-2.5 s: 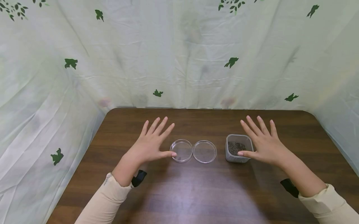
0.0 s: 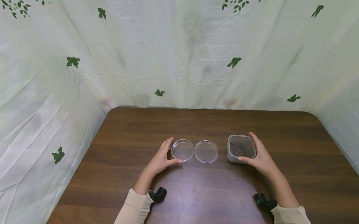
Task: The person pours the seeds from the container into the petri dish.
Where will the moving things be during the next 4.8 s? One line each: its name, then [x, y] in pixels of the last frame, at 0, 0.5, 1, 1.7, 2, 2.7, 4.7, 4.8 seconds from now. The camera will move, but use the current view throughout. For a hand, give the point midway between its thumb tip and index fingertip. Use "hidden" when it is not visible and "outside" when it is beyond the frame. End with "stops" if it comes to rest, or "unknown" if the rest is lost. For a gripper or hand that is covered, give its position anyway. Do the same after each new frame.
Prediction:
clear square plastic seed container: [241, 149] [241, 149] [241, 148] [241, 149] [242, 148] [239, 143] [202, 138] [202, 138]
right hand: [239, 144] [239, 146] [240, 147] [239, 148] [241, 147] [238, 141] [197, 138] [196, 138]

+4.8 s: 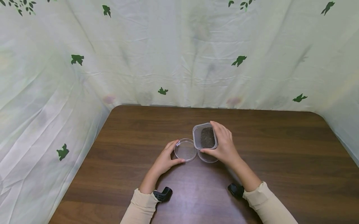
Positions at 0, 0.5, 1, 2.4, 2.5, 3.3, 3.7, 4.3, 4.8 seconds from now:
right hand: [200, 137] [195, 138] [193, 138] [189, 139] stops

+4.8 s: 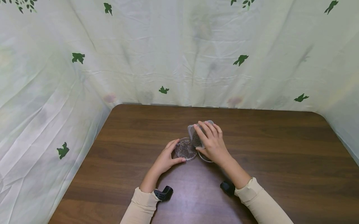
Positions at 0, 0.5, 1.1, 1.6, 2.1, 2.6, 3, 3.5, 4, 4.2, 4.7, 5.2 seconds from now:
clear square plastic seed container: [201, 134] [201, 134] [202, 134] [203, 133] [203, 133] [206, 132] [209, 131] [216, 131] [227, 132] [231, 132] [241, 135] [247, 137]
right hand: [190, 138] [190, 138] [191, 137] [195, 135] [199, 133] [203, 131] [207, 130] [215, 130] [225, 131] [230, 132] [240, 134] [246, 136]

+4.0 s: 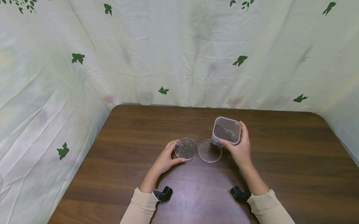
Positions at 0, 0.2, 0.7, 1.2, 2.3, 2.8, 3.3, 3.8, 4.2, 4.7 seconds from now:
clear square plastic seed container: [226, 132] [230, 133] [241, 136] [246, 137] [251, 139] stops
right hand: [225, 131] [229, 132] [240, 134] [245, 136] [250, 137] [252, 138] [254, 135] [247, 137] [230, 141] [216, 149]

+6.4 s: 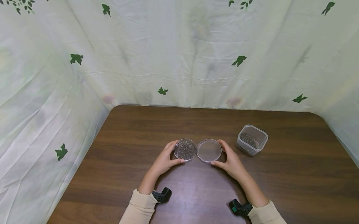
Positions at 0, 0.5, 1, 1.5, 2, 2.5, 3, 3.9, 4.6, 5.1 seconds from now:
clear round petri dish lid: [209, 151] [208, 150] [206, 150] [203, 149] [202, 147] [200, 146] [198, 145] [194, 145] [189, 147] [187, 148]
right hand: [210, 151] [208, 151] [206, 150] [200, 148] [197, 146] [194, 145] [193, 144] [189, 145] [185, 148] [185, 149]

